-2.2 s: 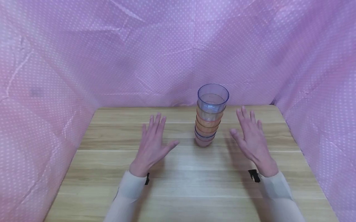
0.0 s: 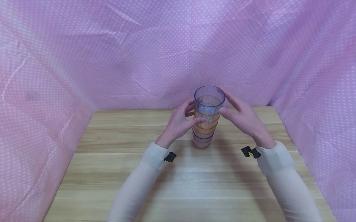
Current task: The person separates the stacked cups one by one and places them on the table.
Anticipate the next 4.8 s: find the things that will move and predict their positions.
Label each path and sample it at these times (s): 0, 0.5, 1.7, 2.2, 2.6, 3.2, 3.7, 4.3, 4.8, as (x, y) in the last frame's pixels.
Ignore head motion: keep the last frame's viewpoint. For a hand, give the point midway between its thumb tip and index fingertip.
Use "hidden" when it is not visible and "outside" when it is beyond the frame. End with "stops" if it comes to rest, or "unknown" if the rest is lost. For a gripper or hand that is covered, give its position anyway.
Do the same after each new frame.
translucent blue cup: (209, 104) (209, 103) (211, 100) (215, 94) (228, 90) (251, 105) (240, 123) (231, 131) (228, 133)
right hand: (218, 97) (211, 100) (211, 100) (218, 95) (230, 91) (254, 106) (242, 125) (234, 129) (229, 132)

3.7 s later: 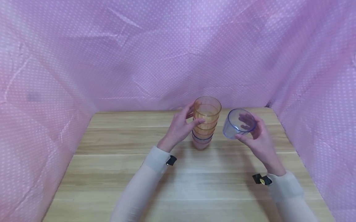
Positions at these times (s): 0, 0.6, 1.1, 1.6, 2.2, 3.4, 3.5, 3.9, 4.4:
translucent blue cup: (239, 124) (230, 132) (227, 134) stops
right hand: (241, 126) (233, 130) (228, 133) (226, 134) (226, 134) (234, 116) (234, 114) (223, 110) (215, 111)

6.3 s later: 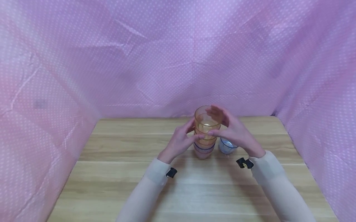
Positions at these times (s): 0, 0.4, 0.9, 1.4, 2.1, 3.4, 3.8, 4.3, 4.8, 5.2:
translucent yellow cup: (208, 121) (208, 121) (208, 121) (208, 121) (217, 112) (245, 110) (251, 112) (258, 116) (258, 123) (259, 129)
right hand: (209, 119) (208, 120) (209, 119) (210, 115) (221, 109) (251, 108) (258, 110) (264, 114) (265, 121) (265, 127)

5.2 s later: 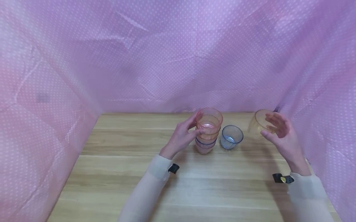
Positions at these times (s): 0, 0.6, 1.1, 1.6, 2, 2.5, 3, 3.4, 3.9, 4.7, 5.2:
translucent yellow cup: (263, 125) (262, 134) (258, 137) (252, 140) stops
right hand: (268, 123) (265, 131) (260, 135) (254, 139) (256, 137) (256, 127) (237, 122) (223, 121) (215, 122) stops

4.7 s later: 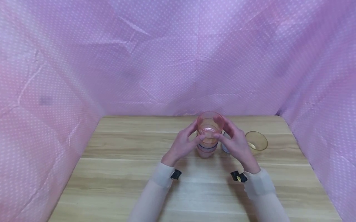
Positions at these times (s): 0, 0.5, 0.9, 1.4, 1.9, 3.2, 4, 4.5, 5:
translucent pink cup: (210, 125) (210, 125) (210, 125) (210, 125) (210, 125) (212, 121) (215, 118) (223, 117) (237, 117)
right hand: (215, 125) (215, 126) (215, 126) (215, 125) (211, 124) (212, 122) (217, 117) (226, 115) (242, 116)

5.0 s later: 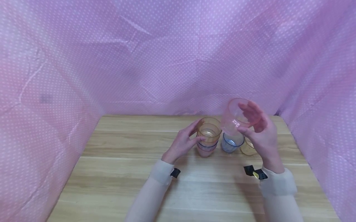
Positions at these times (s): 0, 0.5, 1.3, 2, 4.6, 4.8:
translucent pink cup: (238, 117) (249, 122) (265, 126) (276, 129) hidden (276, 144)
right hand: (242, 115) (253, 121) (270, 124) (283, 127) unknown

